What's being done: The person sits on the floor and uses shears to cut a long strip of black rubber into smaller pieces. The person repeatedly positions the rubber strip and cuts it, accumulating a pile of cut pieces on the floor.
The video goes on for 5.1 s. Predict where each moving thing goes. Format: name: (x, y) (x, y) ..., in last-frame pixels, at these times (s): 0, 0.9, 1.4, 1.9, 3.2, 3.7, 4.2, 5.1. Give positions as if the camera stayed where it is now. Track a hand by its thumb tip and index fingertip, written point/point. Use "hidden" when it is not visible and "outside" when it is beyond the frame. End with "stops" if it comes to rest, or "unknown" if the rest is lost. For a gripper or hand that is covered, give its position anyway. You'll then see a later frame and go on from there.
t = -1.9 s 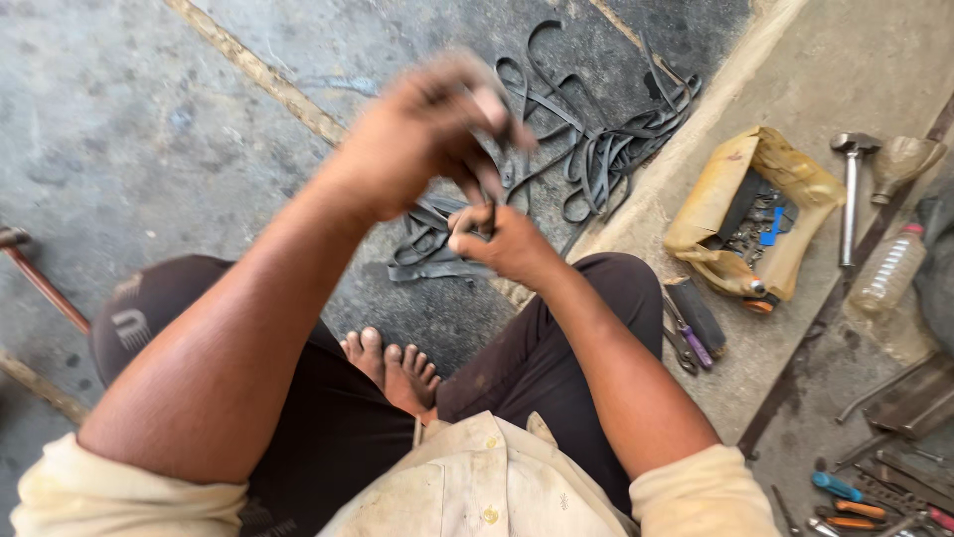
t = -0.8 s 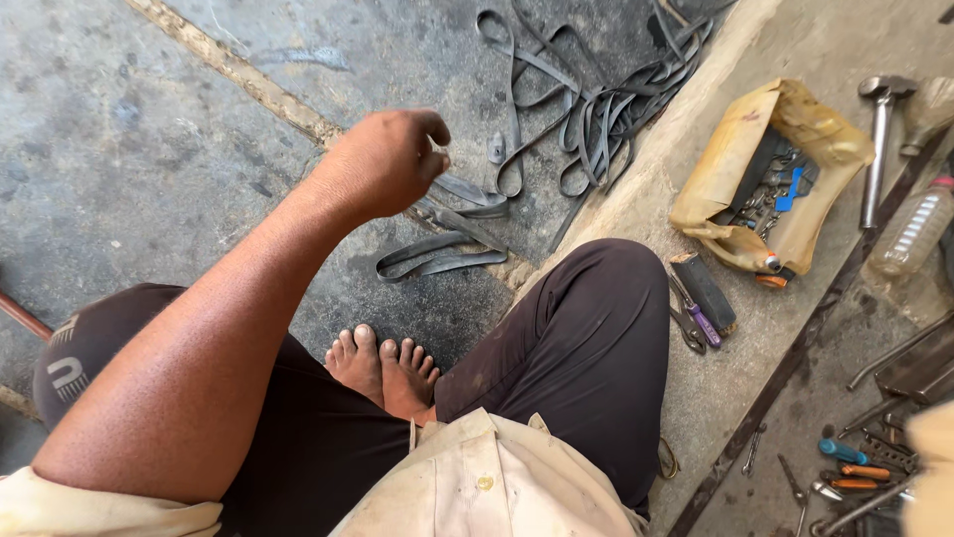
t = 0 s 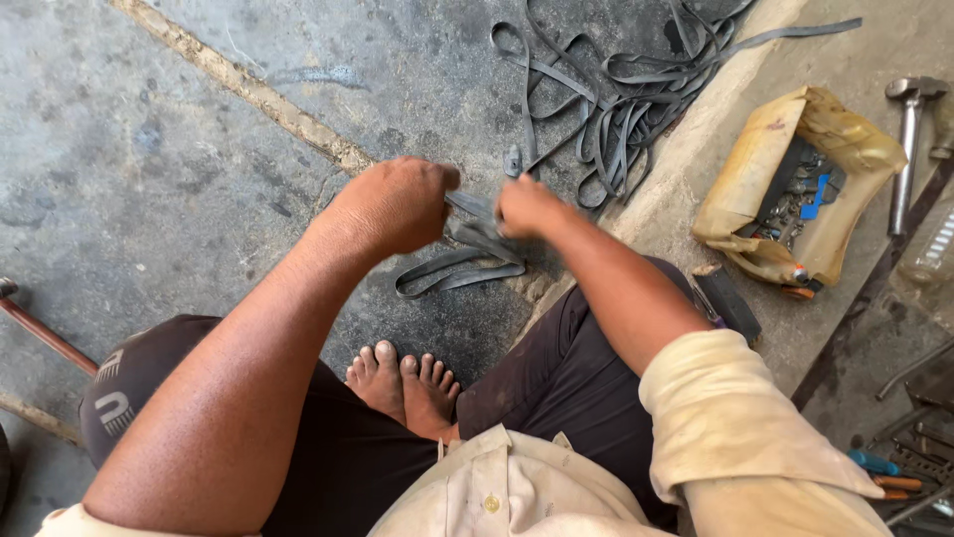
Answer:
metal shears with brass handles: (701, 494) (701, 494) (701, 494) (701, 494) (701, 494) (664, 391) (680, 470) (558, 372)
wide black rubber strip: (470, 206) (602, 271) (587, 359) (546, 304) (681, 261) (536, 246) (589, 335) (505, 353)
left hand: (441, 208)/(441, 193) (523, 210)/(510, 206) (553, 288)/(562, 272) (509, 196)/(511, 130) (508, 198)/(504, 89) (444, 190)/(435, 98) (515, 231)/(532, 183) (522, 233)/(537, 180)
right hand: (501, 224)/(498, 217) (573, 190)/(558, 162) (593, 196)/(577, 193) (542, 279)/(531, 264) (728, 401)/(737, 381) (677, 434)/(682, 405) (680, 495)/(691, 458) (526, 399)/(543, 360)

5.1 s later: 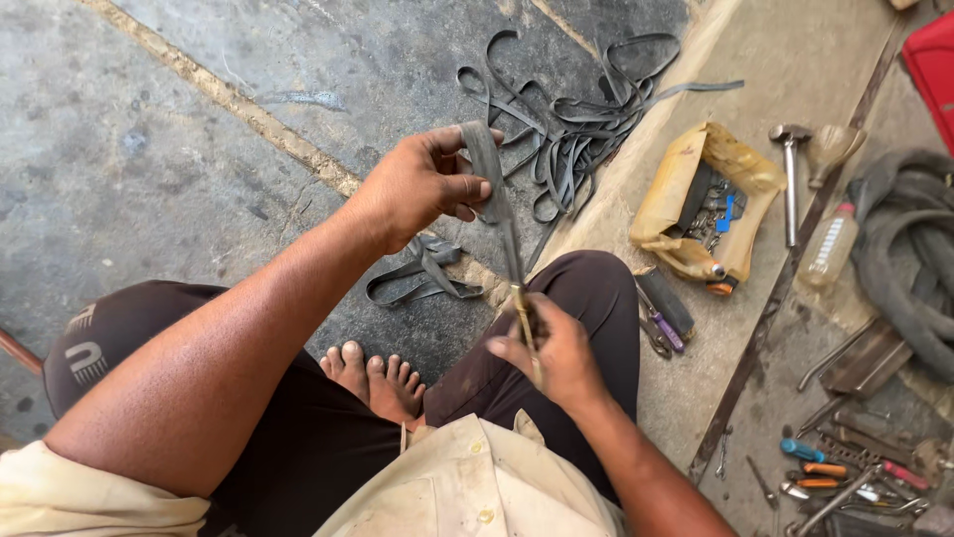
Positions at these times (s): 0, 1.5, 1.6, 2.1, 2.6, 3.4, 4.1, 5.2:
metal shears with brass handles: (522, 310) (498, 286) (499, 286) (500, 281) stops
wide black rubber strip: (486, 167) (474, 163) (476, 160) (481, 158) (480, 154) (482, 146) (488, 161) (479, 156)
left hand: (486, 181)/(497, 139) (476, 172)/(483, 155) (477, 178)/(488, 140) (481, 189)/(493, 139) (480, 190)/(488, 128) (481, 178)/(488, 111) (491, 201)/(499, 134) (479, 182)/(494, 134)
right hand: (495, 345)/(508, 313) (475, 311)/(492, 304) (472, 311)/(491, 302) (478, 303)/(494, 301) (468, 309)/(488, 294) (465, 315)/(481, 292) (470, 303)/(488, 292) (469, 303)/(487, 296)

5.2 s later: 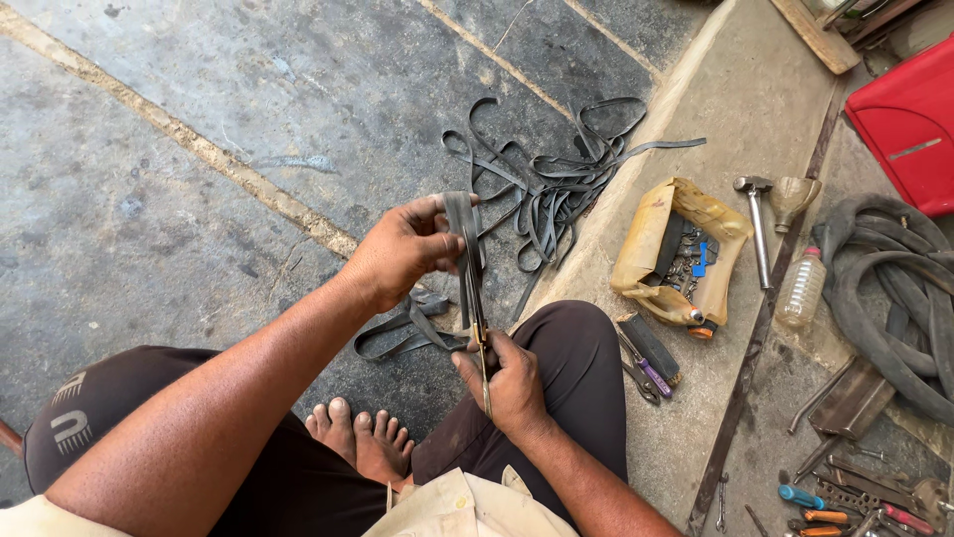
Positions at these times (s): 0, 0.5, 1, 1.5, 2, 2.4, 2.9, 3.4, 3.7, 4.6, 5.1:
left hand: (463, 243)/(475, 202) (461, 240)/(474, 197) (460, 251)/(473, 206) (463, 254)/(476, 204) (464, 259)/(479, 211) (461, 241)/(477, 204) (461, 241)/(474, 204) (464, 254)/(478, 209) (462, 240)/(475, 194) (469, 263)/(483, 226) (470, 257)/(485, 226)

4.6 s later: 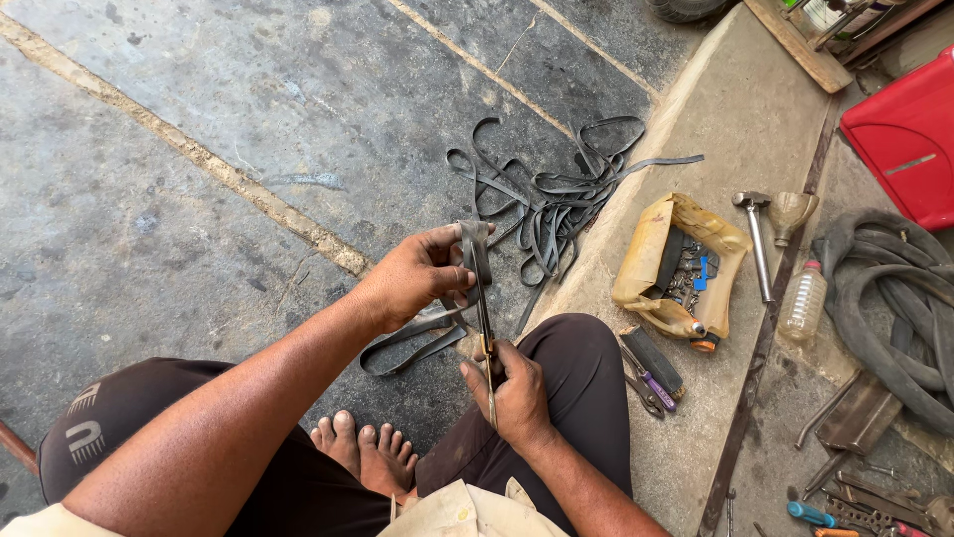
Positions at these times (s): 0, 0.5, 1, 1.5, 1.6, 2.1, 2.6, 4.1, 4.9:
wide black rubber strip: (474, 249) (477, 247) (469, 236) (471, 236) (466, 230) (472, 235) (476, 242) (464, 234) (467, 243)
left hand: (472, 276)/(486, 241) (473, 271)/(488, 241) (468, 251)/(475, 236) (468, 261)/(472, 222) (467, 257)/(469, 215) (472, 270)/(482, 214) (475, 275)/(488, 219) (465, 257)/(479, 215) (467, 267)/(483, 224)

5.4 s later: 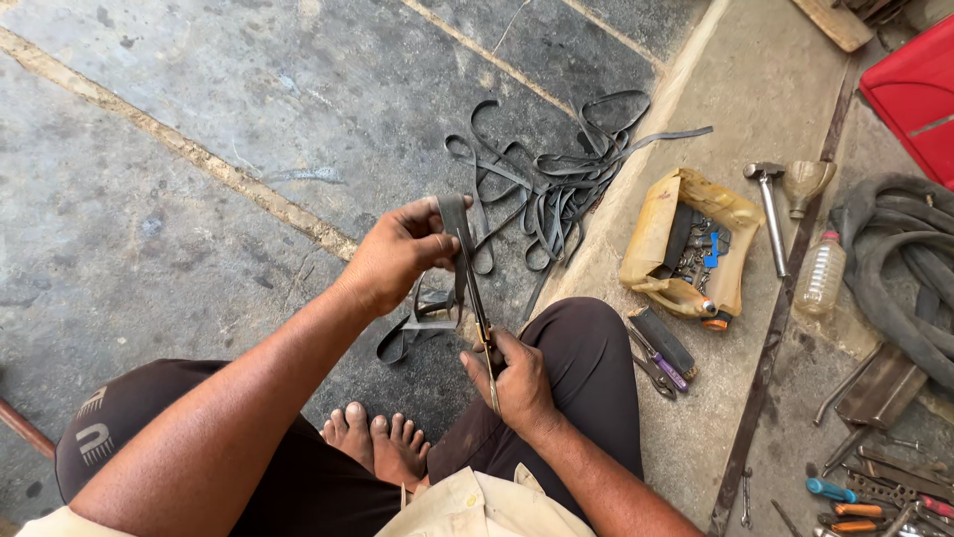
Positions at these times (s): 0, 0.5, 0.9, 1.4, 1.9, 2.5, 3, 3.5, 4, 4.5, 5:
wide black rubber strip: (453, 221) (455, 224) (465, 234) (467, 237) (461, 232) (458, 229) (453, 223) (459, 236) (463, 238) (458, 233) (455, 231)
left hand: (458, 246)/(472, 205) (459, 247)/(470, 203) (469, 262)/(479, 210) (469, 269)/(481, 214) (463, 253)/(475, 210) (457, 253)/(474, 216) (456, 244)/(465, 201) (464, 267)/(476, 214) (469, 270)/(479, 220) (459, 251)/(469, 222) (457, 248)/(466, 216)

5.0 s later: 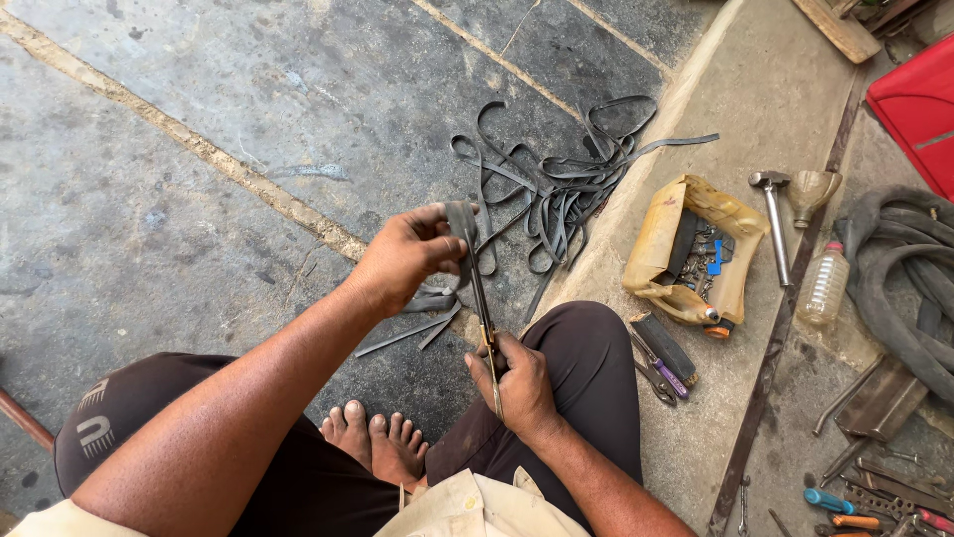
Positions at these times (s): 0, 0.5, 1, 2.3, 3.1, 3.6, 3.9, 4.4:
metal shears with brass handles: (487, 331) (488, 333) (489, 336) (490, 351) (475, 352) stops
wide black rubber strip: (461, 228) (464, 230) (471, 238) (450, 253) (439, 259) stops
left hand: (463, 245)/(472, 213) (468, 261)/(479, 210) (472, 264)/(483, 215) (460, 287)/(449, 218) (448, 290)/(440, 224) (439, 280)/(441, 236) (443, 287)/(439, 230) (446, 289)/(444, 233)
right hand: (467, 357)/(482, 354) (468, 356)/(482, 353) (465, 359)/(481, 351) (470, 387)/(483, 364) (453, 381)/(471, 367) stops

